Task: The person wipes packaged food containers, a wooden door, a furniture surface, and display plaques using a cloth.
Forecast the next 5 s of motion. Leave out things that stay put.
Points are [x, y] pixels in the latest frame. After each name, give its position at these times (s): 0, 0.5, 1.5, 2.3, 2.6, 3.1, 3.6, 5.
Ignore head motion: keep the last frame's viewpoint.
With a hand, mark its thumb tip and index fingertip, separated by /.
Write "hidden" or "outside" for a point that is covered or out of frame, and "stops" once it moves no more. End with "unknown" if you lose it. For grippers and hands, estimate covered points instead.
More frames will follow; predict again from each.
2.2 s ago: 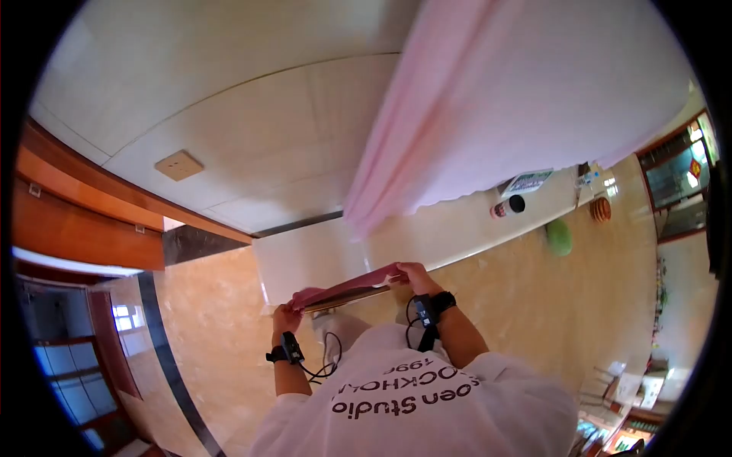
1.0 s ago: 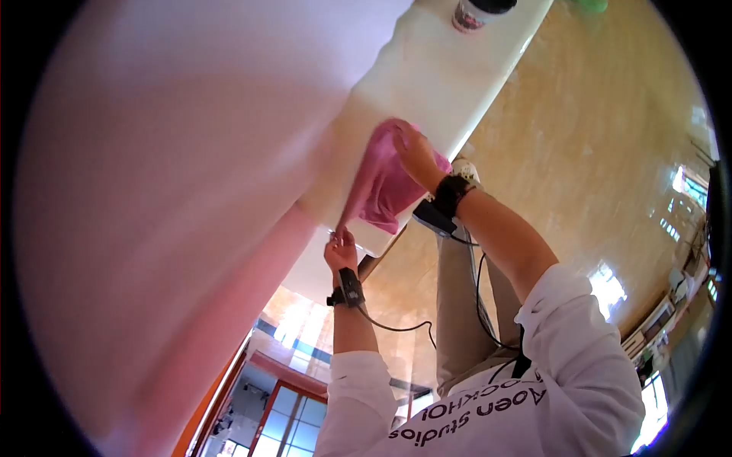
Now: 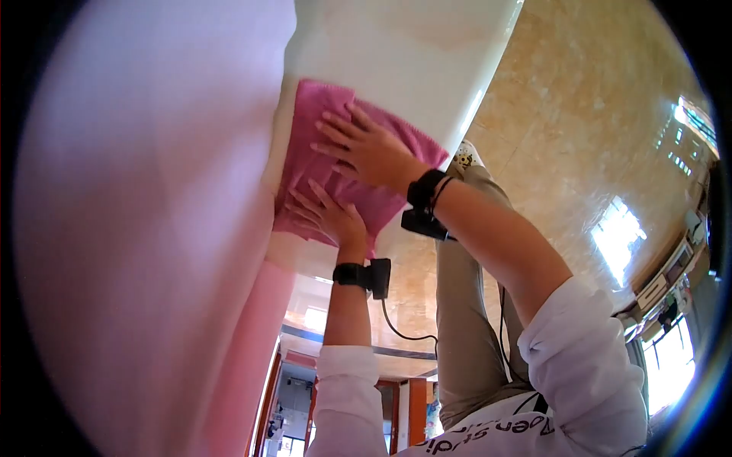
pink cloth: [349, 166] [375, 113] [379, 132] [432, 164] [473, 127] [484, 138] [438, 177] [399, 224]
left hand: [344, 193]/[310, 178] [345, 137]/[310, 107] [364, 135]/[330, 104] [438, 198]/[420, 169] [476, 182]/[472, 142] [474, 165]/[470, 126] [449, 193]/[436, 164] [409, 248]/[398, 227]
right hand: [335, 167]/[316, 144] [343, 91]/[325, 62] [344, 79]/[333, 59] [453, 167]/[453, 133] [499, 132]/[509, 92] [504, 99]/[503, 49] [462, 154]/[475, 123] [413, 231]/[409, 201]

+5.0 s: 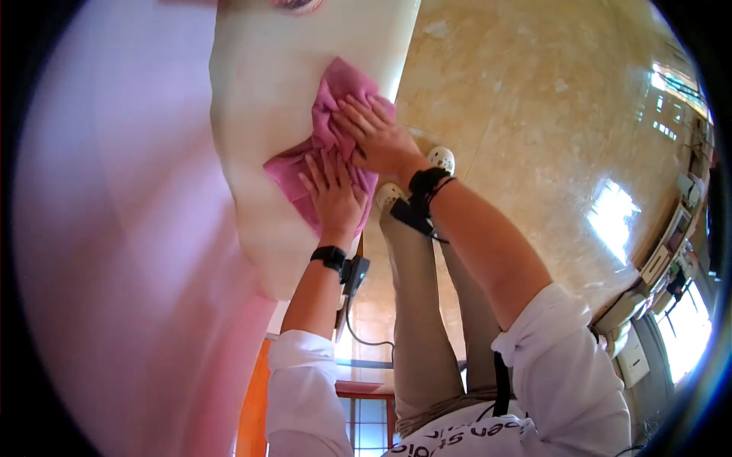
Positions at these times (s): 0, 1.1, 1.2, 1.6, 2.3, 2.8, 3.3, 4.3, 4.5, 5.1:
pink cloth: [334, 149] [342, 1] outside outside outside outside outside outside outside outside
left hand: [354, 184]/[336, 156] [380, 34]/[345, 13] [381, 24]/[345, 3] [389, 6]/outside outside outside outside outside outside outside
right hand: [350, 153]/[336, 115] outside outside outside outside unknown

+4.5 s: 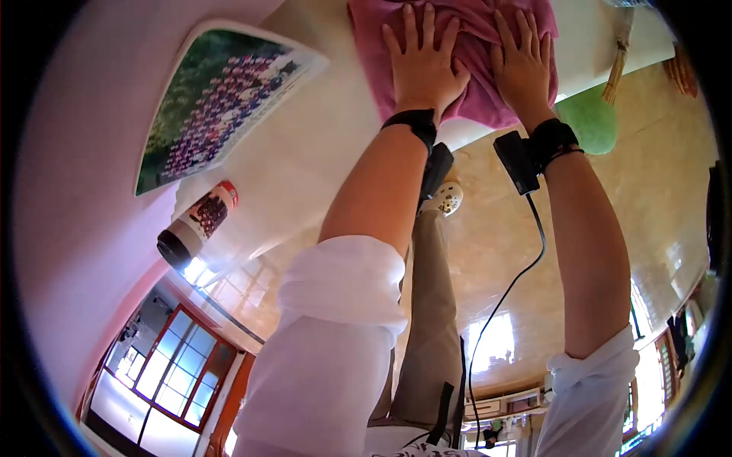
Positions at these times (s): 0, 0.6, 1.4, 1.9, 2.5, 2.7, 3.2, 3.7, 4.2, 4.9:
pink cloth: [463, 55] [371, 132] [481, 29] [476, 3] [481, 16] [473, 15] [484, 104] [504, 122] [549, 57] [556, 53]
left hand: [461, 67]/[456, 21] [362, 168]/[348, 133] [447, 40]/outside [442, 9]/outside outside outside [456, 97]/[454, 55] [477, 142]/[499, 91] [510, 74]/[532, 28] [525, 77]/[545, 41]
right hand: [491, 49]/[494, 16] [379, 158]/[376, 120] [500, 29]/[509, 0] [492, 3]/outside [509, 6]/outside [516, 8]/outside [508, 124]/[529, 100] [517, 140]/[523, 123] [569, 81]/[579, 62] [572, 68]/[586, 44]

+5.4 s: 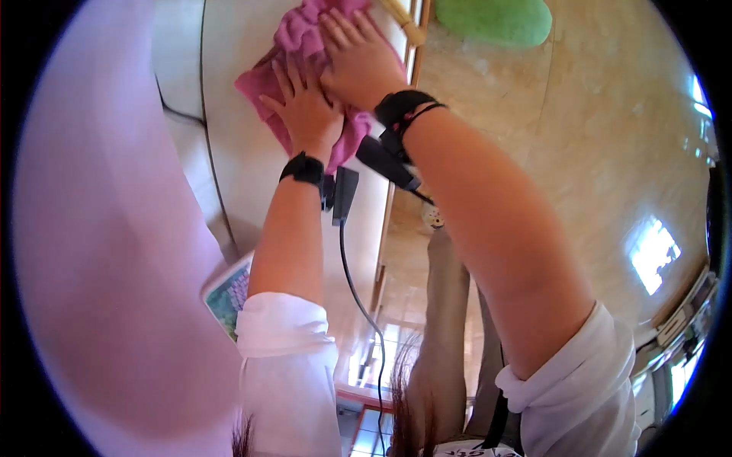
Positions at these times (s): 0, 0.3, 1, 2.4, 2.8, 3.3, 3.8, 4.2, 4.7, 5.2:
pink cloth: [320, 80] [321, 138] [333, 273] [512, 282] [488, 258] [494, 252] [510, 316] [521, 333] [492, 357] [462, 379]
group photo plaque with stand: [229, 295] [229, 295] [229, 295] [249, 296] [299, 296] [384, 347] [435, 368] [434, 276] [405, 283] [373, 311]
left hand: [330, 88]/[305, 56] [330, 137]/[297, 115] [358, 286]/[338, 268] [243, 333]/[235, 326] [288, 351]/[282, 340] [351, 384]/[351, 379] [407, 393]/[412, 388] [363, 377]/[337, 352] [403, 379]/[390, 339] [352, 399]/[341, 346]
right hand: [327, 64]/[327, 25] [327, 114]/[319, 75] [343, 290]/[336, 267] [526, 281]/[526, 264] [508, 288]/[506, 270] [513, 303]/[503, 293] [531, 341]/[513, 325] [494, 357]/[494, 316] [416, 394]/[421, 353] [463, 373]/[465, 353]

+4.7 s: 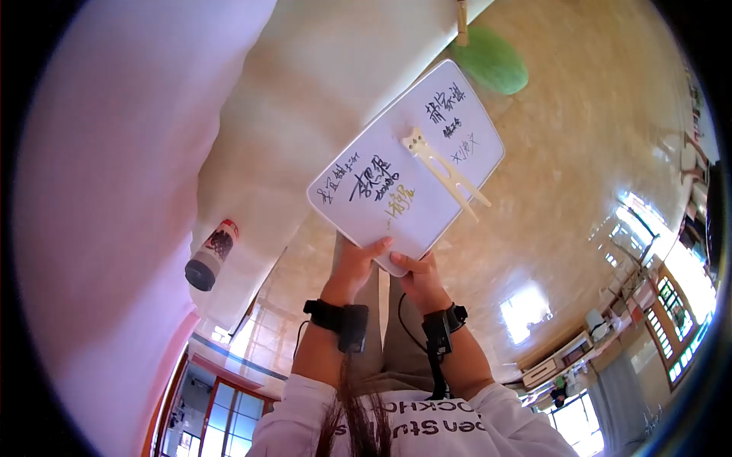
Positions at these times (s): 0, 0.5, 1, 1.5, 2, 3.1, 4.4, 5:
pink cloth: [444, 246] [424, 256] [368, 230] [397, 227] [415, 234] [392, 208] [402, 250] [354, 283]
group photo plaque with stand: [406, 166] [395, 169] [369, 157] [371, 178] [375, 201] [378, 262] [363, 228] [376, 226]
left hand: [390, 238]/[376, 210] [352, 244]/[345, 199] [322, 252]/[320, 205] [334, 277]/[332, 227] [334, 292]/[335, 267] [324, 318]/[328, 296] [315, 316]/[320, 284] [316, 305]/[328, 285]
right hand: [397, 255]/[398, 227] [430, 246]/[428, 236] [352, 277]/[355, 258] [382, 268]/[381, 239] [396, 282]/[396, 245] [397, 253]/[380, 244] [385, 303]/[368, 267] [351, 333]/[332, 324]

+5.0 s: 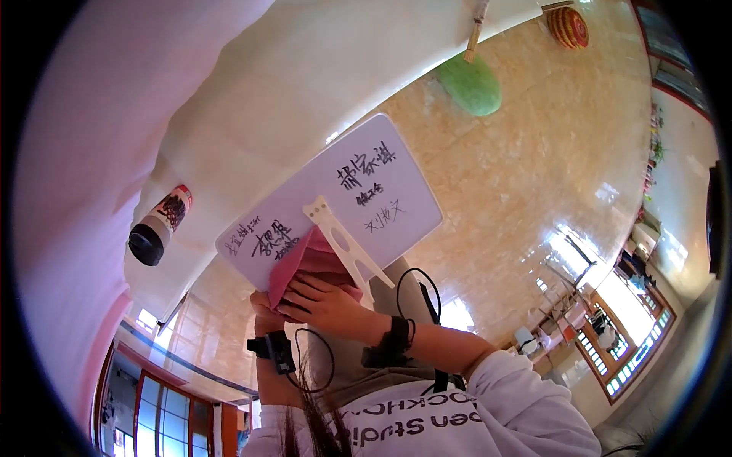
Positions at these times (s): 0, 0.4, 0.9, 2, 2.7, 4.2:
pink cloth: [311, 265] [331, 289] [344, 238] [373, 265] [351, 285] [269, 184]
group photo plaque with stand: [329, 215] [328, 214] [324, 218] [322, 198] [358, 186] [332, 230]
left hand: [264, 289]/[278, 269] [278, 293]/[292, 254] [277, 283]/[285, 251] [286, 282]/[287, 246] [280, 252]/[286, 230] [276, 298]/[283, 259]
right hand: [305, 318]/[286, 306] [326, 327]/[312, 308] [352, 247]/[341, 226] [381, 256]/[370, 234] [343, 261]/[346, 234] [262, 253]/[239, 219]

